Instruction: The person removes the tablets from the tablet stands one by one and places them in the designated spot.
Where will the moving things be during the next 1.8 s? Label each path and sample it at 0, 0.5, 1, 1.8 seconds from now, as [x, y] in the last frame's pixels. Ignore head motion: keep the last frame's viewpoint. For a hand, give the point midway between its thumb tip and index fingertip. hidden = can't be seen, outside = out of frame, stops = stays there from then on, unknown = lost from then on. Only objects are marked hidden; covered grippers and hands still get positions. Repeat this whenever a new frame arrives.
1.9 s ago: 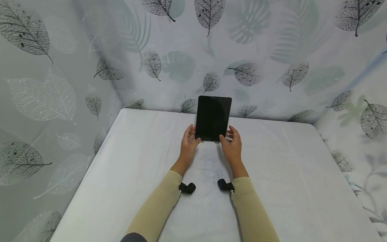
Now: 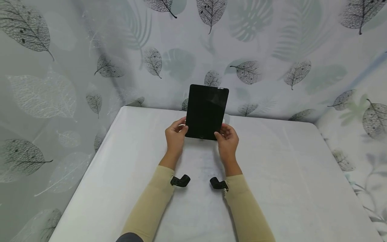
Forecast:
black tablet: [206, 112] [184, 112] [174, 126] [174, 132]
left hand: [189, 122] [168, 122] [159, 130] [159, 136]
right hand: [219, 129] [200, 127] [189, 136] [187, 138]

